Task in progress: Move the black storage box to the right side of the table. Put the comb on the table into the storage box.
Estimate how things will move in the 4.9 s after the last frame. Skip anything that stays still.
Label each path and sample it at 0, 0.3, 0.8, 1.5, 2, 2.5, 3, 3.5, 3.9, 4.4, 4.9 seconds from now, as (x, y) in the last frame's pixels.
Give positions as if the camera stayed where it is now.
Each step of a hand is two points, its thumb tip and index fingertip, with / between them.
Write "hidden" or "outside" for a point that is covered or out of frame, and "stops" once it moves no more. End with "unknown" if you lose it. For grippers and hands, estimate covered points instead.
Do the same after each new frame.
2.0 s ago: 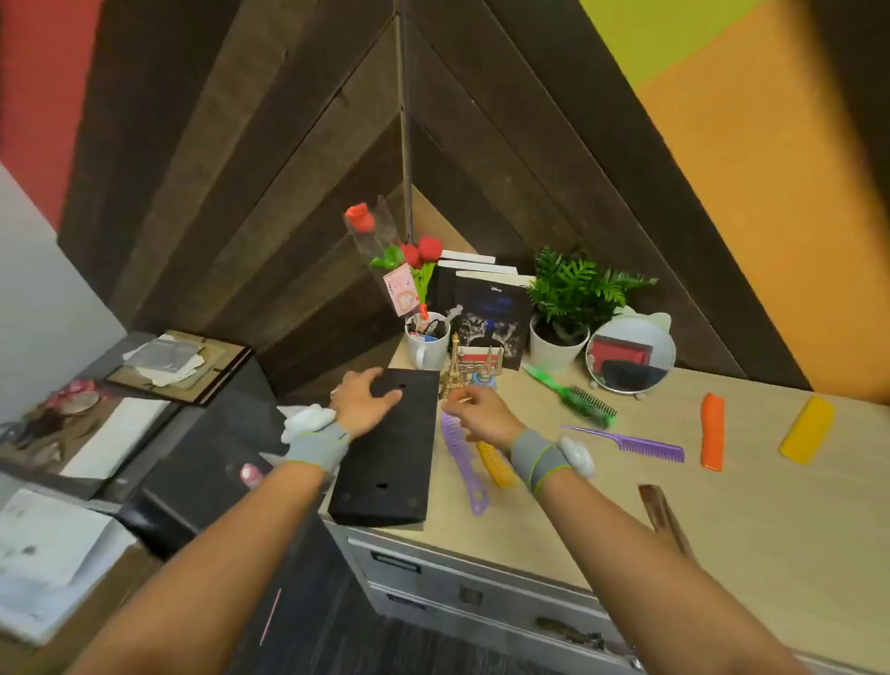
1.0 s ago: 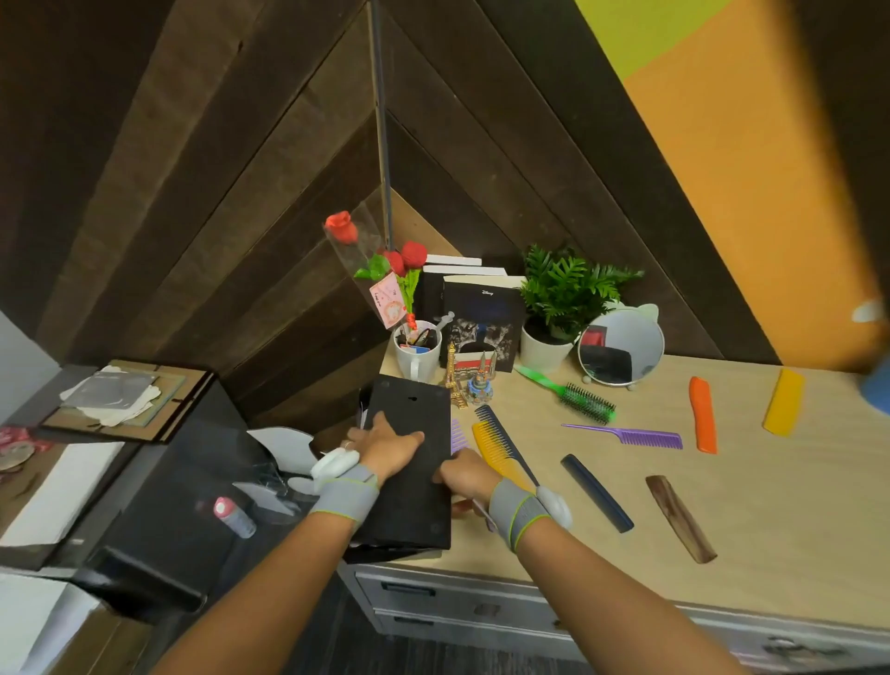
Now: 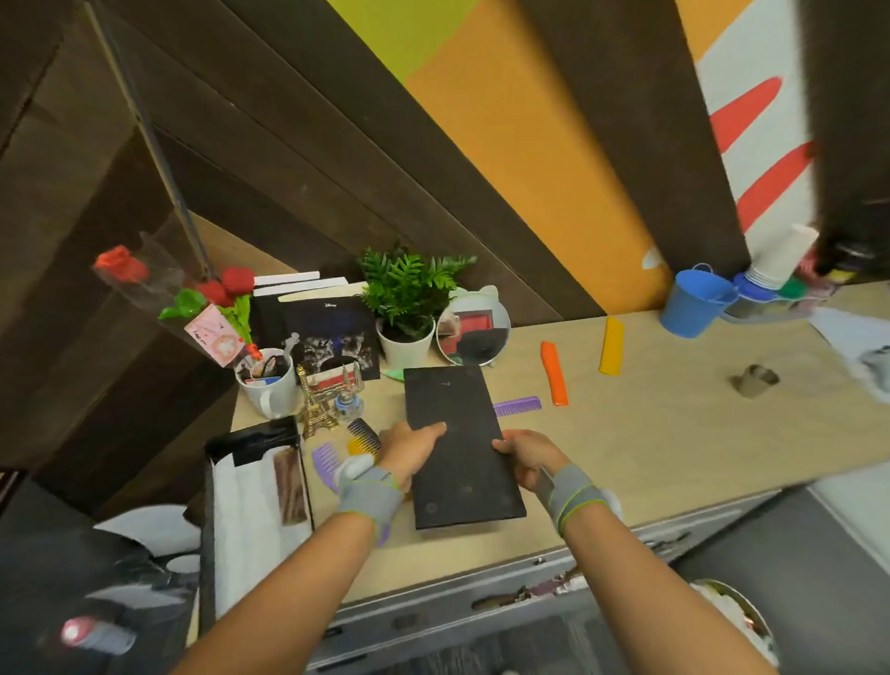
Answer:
flat black box lid: (460, 444) (539, 436) (589, 432) (587, 430) (585, 428) (592, 424) stops
dark blue straight comb: (477, 471) (477, 471) (477, 471) (479, 467) (495, 459) (502, 443) (481, 448) (484, 443) (450, 454) hidden hidden
brown wood-patterned comb: (548, 470) (548, 470) (548, 470) (548, 470) (548, 470) (549, 472) (544, 471) (501, 437) (458, 453) (354, 458) (316, 455)
left hand: (449, 421)/(428, 430) (490, 428)/(491, 433) (495, 451)/(500, 460) (496, 472)/(454, 458) (509, 464)/(495, 461) (517, 453)/(506, 443) (496, 453)/(487, 442) (491, 419)/(501, 434) (461, 445)/(464, 440) (350, 448)/(361, 442) (307, 417)/(328, 432)
right hand: (496, 450)/(486, 446) (574, 442)/(561, 429) (619, 428)/(620, 423) (614, 424)/(621, 419) (596, 427)/(595, 417) (544, 456)/(546, 445) (541, 475)/(547, 452) (505, 422)/(514, 424) (478, 426)/(489, 426) (415, 450)/(422, 451) (374, 482)/(391, 457)

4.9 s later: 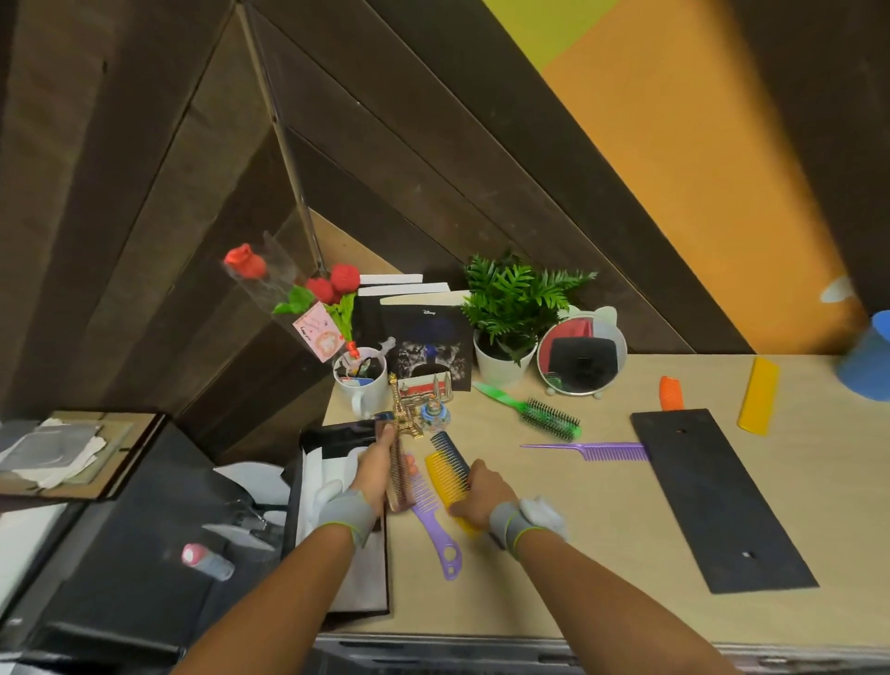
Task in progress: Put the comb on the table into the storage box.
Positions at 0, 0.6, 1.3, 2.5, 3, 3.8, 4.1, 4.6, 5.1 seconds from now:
yellow wide-tooth comb: (448, 487) (461, 482) (414, 461) (426, 458) (413, 466) (361, 488) (352, 492) (353, 502) (329, 525)
black rat-tail comb: (458, 465) (458, 465) (468, 483) (436, 439) (410, 463) (367, 488) (355, 493) (357, 500) (342, 505)
purple wide-tooth comb with handle: (430, 516) (430, 516) (430, 516) (430, 516) (430, 516) (424, 510) (426, 507) (423, 487) (375, 487)
left hand: (392, 427)/(410, 447) (406, 424)/(415, 447) (421, 448)/(422, 445) (403, 403)/(450, 410) (406, 433)/(410, 433) (363, 456)/(366, 459) (352, 460)/(354, 462) (355, 464)/(357, 466) (340, 484)/(338, 484)
right hand: (449, 508)/(470, 482) (465, 497)/(468, 497) (469, 481)/(481, 485) (440, 456)/(451, 448) (428, 461)/(442, 475) (411, 518)/(447, 493) (415, 513)/(445, 489) (424, 490)/(430, 486) (387, 484)/(388, 480)

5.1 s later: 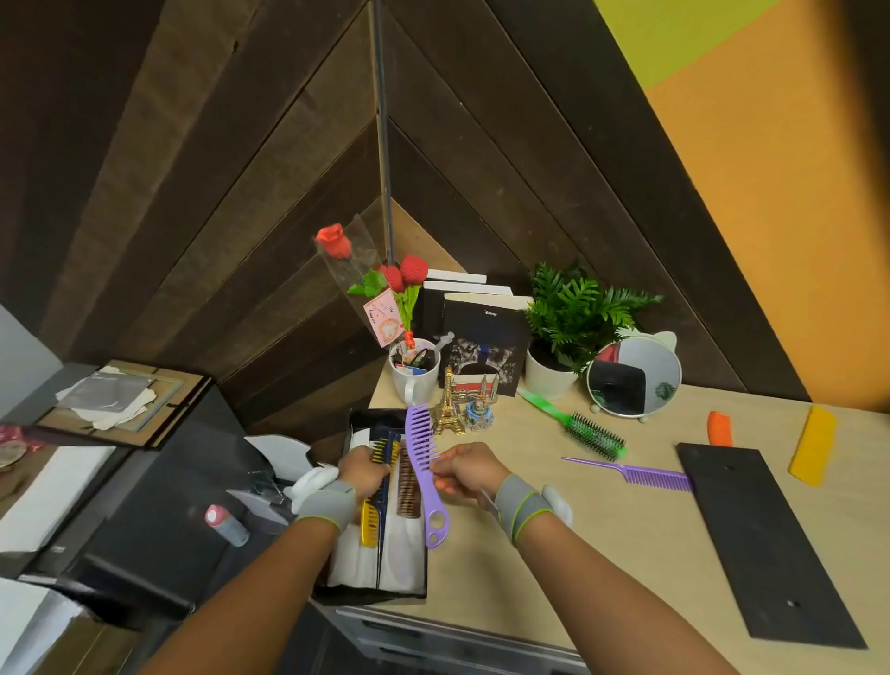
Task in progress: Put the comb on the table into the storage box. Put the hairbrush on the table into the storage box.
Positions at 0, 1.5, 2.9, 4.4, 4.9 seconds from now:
black rat-tail comb: (385, 487) (412, 490) hidden hidden hidden
purple wide-tooth comb with handle: (424, 473) (388, 511) (399, 501) stops
green round hairbrush: (574, 425) (574, 425) (585, 425) (558, 460) (562, 476)
purple rat-tail comb: (636, 473) (636, 473) (636, 473) (619, 471) (618, 428)
left hand: (386, 466)/(382, 466) (409, 442)/(402, 432) (616, 459)/(620, 432) (546, 394)/(568, 413) (553, 414)/(583, 441)
right hand: (434, 472)/(438, 469) (482, 472)/(483, 473) (728, 507)/(721, 500) (645, 483)/(634, 465) (615, 436)/(629, 425)

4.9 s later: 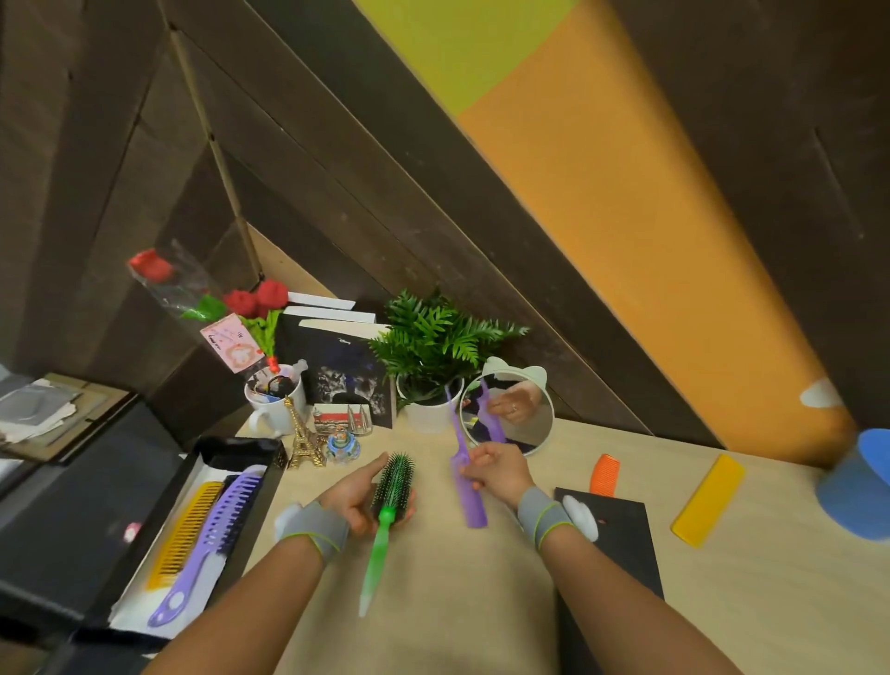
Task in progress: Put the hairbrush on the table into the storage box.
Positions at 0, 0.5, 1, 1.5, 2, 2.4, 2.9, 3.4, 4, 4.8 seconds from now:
flat black box lid: (612, 587) (612, 587) (612, 587) (612, 587) (612, 587) (612, 587) (614, 569) (606, 546) (597, 620) (597, 620)
green round hairbrush: (385, 522) (394, 514) (409, 505) (436, 503) (490, 494) (511, 489) (527, 491) (534, 500) (559, 525) (534, 510)
purple rat-tail comb: (463, 470) (423, 489) (424, 493) (447, 494) (498, 492) (517, 485) (531, 485) (540, 492) (566, 521) (537, 503)
orange comb: (605, 476) (605, 476) (605, 476) (605, 476) (605, 476) (602, 470) (617, 456) (636, 423) (600, 478) (597, 462)
left hand: (392, 452)/(410, 485) (403, 432)/(424, 464) (435, 454)/(441, 462) (456, 449)/(465, 454) (508, 449)/(511, 453) (528, 446)/(529, 451) (538, 444)/(542, 453) (551, 453)/(552, 458) (580, 480)/(586, 489) (546, 465)/(549, 476)
right hand: (463, 479)/(470, 468) (436, 476)/(430, 474) (442, 481)/(439, 472) (553, 439)/(549, 456) (581, 468)/(604, 476) (584, 482)/(604, 489) (618, 467)/(624, 458) (643, 435)/(644, 431) (628, 471)/(620, 461) (606, 475)/(609, 478)

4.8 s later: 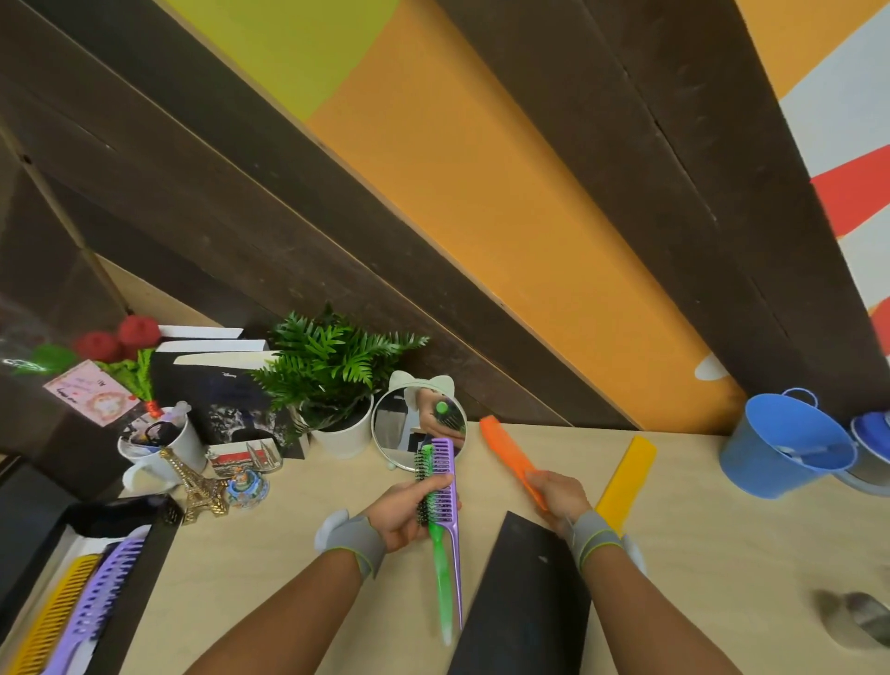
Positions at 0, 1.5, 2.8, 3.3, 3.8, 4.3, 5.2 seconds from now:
green round hairbrush: (437, 533) (477, 510) (453, 518) (357, 528) (146, 572) outside (42, 622)
purple rat-tail comb: (449, 520) (487, 488) (454, 510) (338, 534) (81, 582) outside outside
orange comb: (516, 463) (490, 473) (464, 473) (378, 480) (187, 508) (56, 573) hidden
yellow straight comb: (624, 483) (628, 476) (504, 463) (408, 482) (217, 518) (92, 586) (88, 611)
left hand: (455, 479)/(460, 490) (496, 460)/(503, 461) (471, 464)/(476, 455) (380, 471)/(394, 464) (181, 502)/(198, 496) (56, 568)/(72, 555) (67, 558)/(59, 521)
right hand: (523, 477)/(526, 479) (589, 489)/(619, 497) (513, 506)/(505, 489) (403, 535)/(395, 512) (201, 581)/(189, 562) (73, 634)/(62, 629) (55, 651)/(63, 626)

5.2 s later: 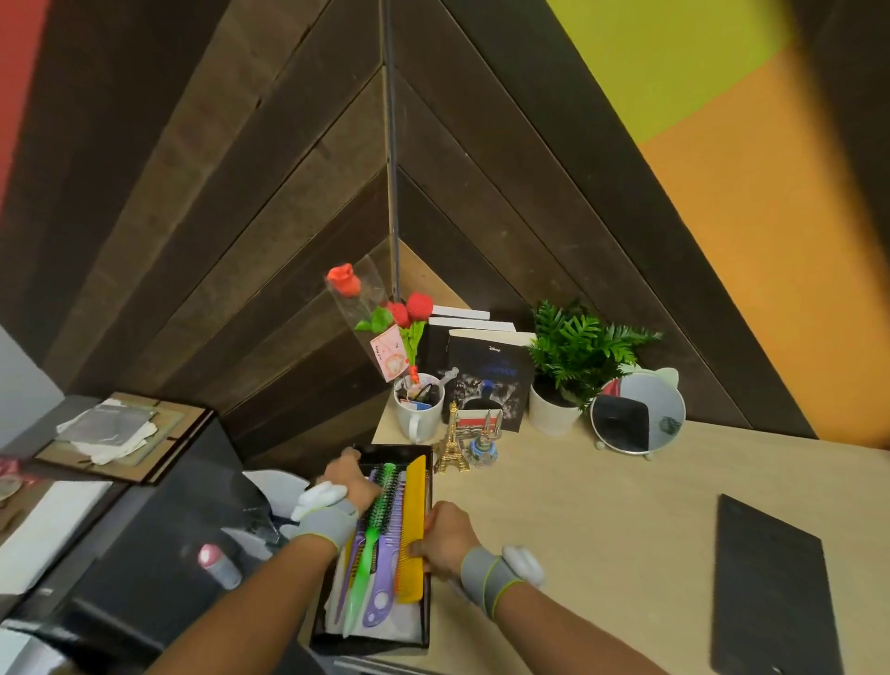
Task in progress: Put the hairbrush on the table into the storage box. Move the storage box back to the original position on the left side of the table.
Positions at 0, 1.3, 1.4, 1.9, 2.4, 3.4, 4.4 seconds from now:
flat black box lid: (775, 598) (775, 598) (775, 598) (775, 598) (775, 598) (772, 614) (435, 567)
yellow straight comb: (413, 529) (390, 542) (390, 542) (390, 542) (390, 542) (390, 542) hidden
left hand: (380, 485)/(358, 457) (362, 481)/(358, 462) (363, 482)/(359, 460) (392, 434)/(401, 418) (510, 433)/(525, 445) (661, 541)/(674, 539) (407, 496)/(404, 470)
right hand: (407, 554)/(423, 533) (411, 567)/(423, 538) (409, 563)/(422, 535) (433, 515)/(441, 507) (593, 520)/(600, 519) (707, 581)/(771, 566) (426, 564)/(485, 508)

